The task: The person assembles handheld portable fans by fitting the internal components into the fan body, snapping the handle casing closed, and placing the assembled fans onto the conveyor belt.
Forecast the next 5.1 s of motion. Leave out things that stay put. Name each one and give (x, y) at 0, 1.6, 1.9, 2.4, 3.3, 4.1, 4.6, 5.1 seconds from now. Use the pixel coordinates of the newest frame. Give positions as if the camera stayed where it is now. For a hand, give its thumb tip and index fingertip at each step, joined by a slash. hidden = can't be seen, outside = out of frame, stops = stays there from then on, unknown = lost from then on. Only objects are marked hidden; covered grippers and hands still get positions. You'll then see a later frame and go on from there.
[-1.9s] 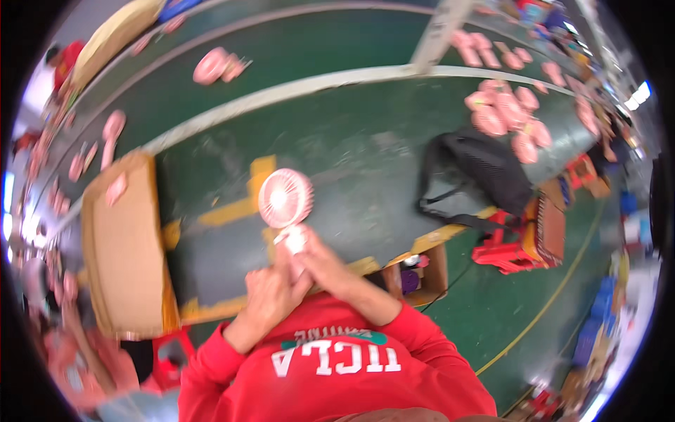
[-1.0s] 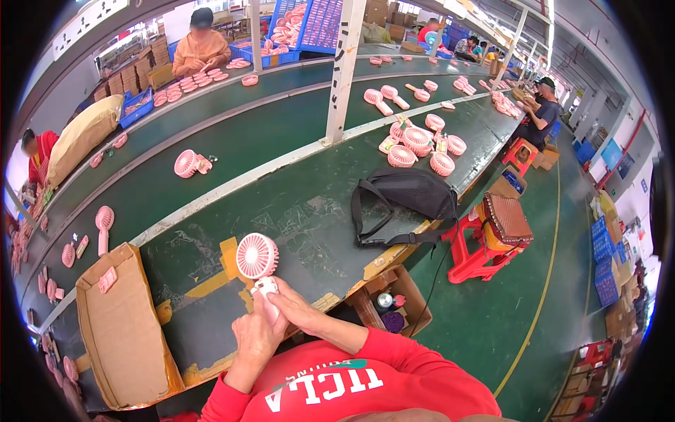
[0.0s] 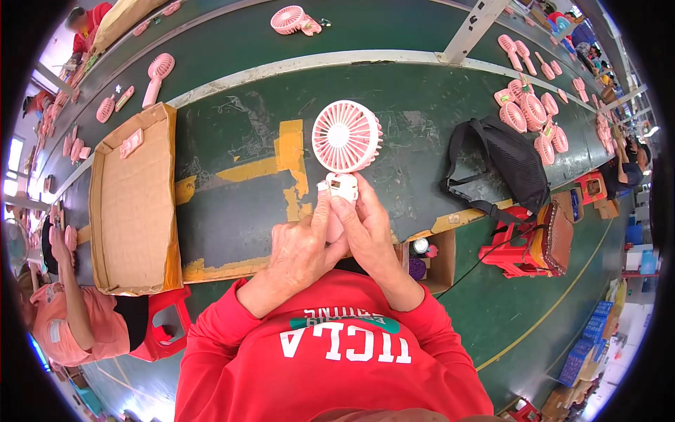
pink handheld fan: (344, 164) (335, 174) (338, 174) (337, 184) (335, 184) (321, 179) (313, 178) (332, 180)
pink fan handle cover: (339, 206) (330, 208) (324, 204) (284, 162) (284, 162) (279, 166) (269, 185) (294, 202)
left hand: (343, 237)/(322, 185) (339, 224)/(319, 216) (332, 221)/(309, 209) (325, 206)/(322, 194) (325, 203)/(322, 201) (272, 185)/(261, 173) (265, 202)/(255, 191) (295, 224)/(275, 201)
right hand: (339, 201)/(345, 170) (346, 187)/(330, 184) (346, 185)/(331, 181) (343, 194)/(330, 191) (340, 200)/(330, 195) (324, 193)/(311, 192) (316, 193)/(303, 191) (339, 195)/(325, 190)

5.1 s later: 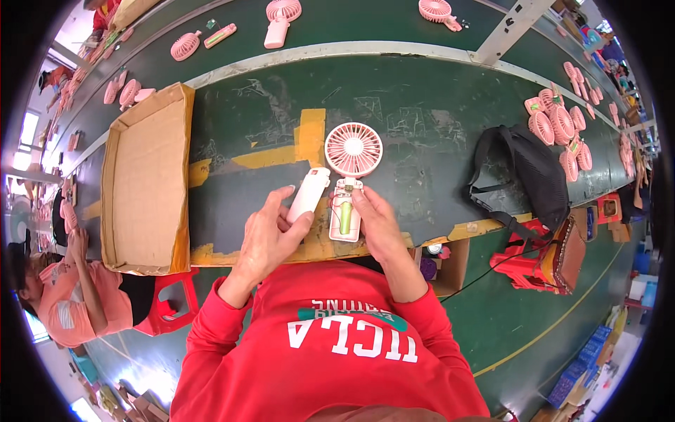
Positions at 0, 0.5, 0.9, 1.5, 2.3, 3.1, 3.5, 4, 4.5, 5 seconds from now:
pink handheld fan: (350, 175) (347, 175) (343, 175) (341, 177) (366, 179) (371, 179) (333, 230) (361, 235) (347, 170) (344, 171)
pink fan handle cover: (308, 195) (330, 209) (335, 210) (336, 212) (348, 218) (360, 222) (332, 270) (339, 238) (346, 209) (333, 207)
left hand: (307, 217)/(289, 192) (332, 236)/(314, 203) (335, 237)/(320, 201) (342, 241)/(321, 206) (353, 236)/(350, 226) (337, 208)/(326, 195) (342, 216)/(324, 177) (372, 253)/(370, 221) (339, 203)/(321, 165) (346, 229)/(328, 188)
right hand: (355, 191)/(341, 185) (350, 198)/(340, 185) (346, 215)/(338, 184) (343, 215)/(339, 183) (353, 208)/(346, 185) (356, 209)/(353, 189) (307, 260)/(306, 250) (312, 252)/(310, 243) (329, 181)/(323, 180) (351, 172)/(331, 176)

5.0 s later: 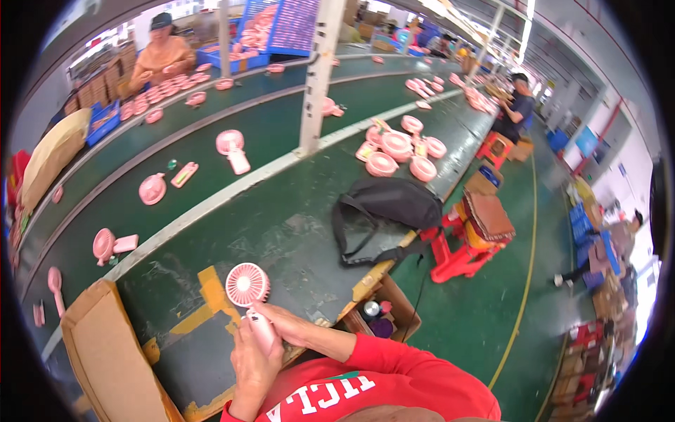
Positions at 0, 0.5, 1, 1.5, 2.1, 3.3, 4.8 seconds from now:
pink fan handle cover: (262, 330) (268, 326) (188, 315) (188, 315) (188, 315) (190, 314) hidden
blue plastic bin of pink casings: (609, 253) (609, 253) (609, 253) (609, 253) (609, 253) (609, 253) (339, 194)
left hand: (277, 340)/(246, 318) (273, 340)/(248, 316) (245, 331)/(235, 321) (263, 328)/(257, 326) (265, 331)/(262, 327) (201, 329)/(180, 316) (312, 235)/(277, 186)
right hand: (257, 299)/(246, 309) (270, 291)/(258, 303) (267, 303)/(258, 307) (266, 302)/(261, 310) (264, 302)/(259, 311) (263, 300)/(255, 308) (399, 166)/(419, 158)

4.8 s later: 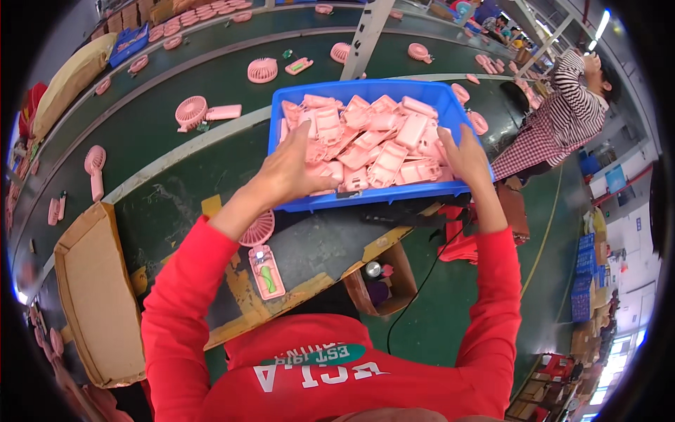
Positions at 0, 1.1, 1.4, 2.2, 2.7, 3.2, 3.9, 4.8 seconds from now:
handful of pink handle casings: hidden (390, 119) (393, 97) (86, 182) (98, 288) stops
left hand: (332, 181)/(303, 121) (385, 133)/(374, 91) (394, 116)/(381, 80) (86, 217)/(60, 184) (83, 308)/(69, 298) (182, 285)/(179, 275) (224, 280)/(223, 273) (226, 275)/(226, 271)
right hand: (440, 130)/(461, 127) (403, 99)/(399, 101) (411, 83)/(405, 88) (70, 163)/(84, 161) (158, 147)/(172, 127) (335, 127)/(352, 84) (336, 138)/(346, 104) (341, 136)/(355, 113)

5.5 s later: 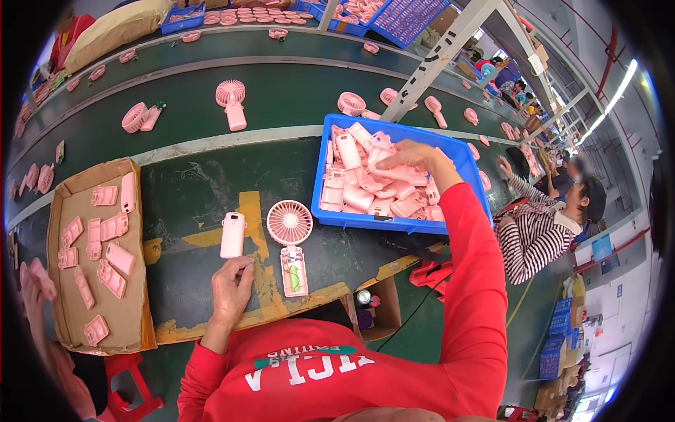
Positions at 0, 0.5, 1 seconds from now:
right hand: (379, 167)/(390, 153) (373, 179)/(383, 153) (374, 178)/(389, 151)

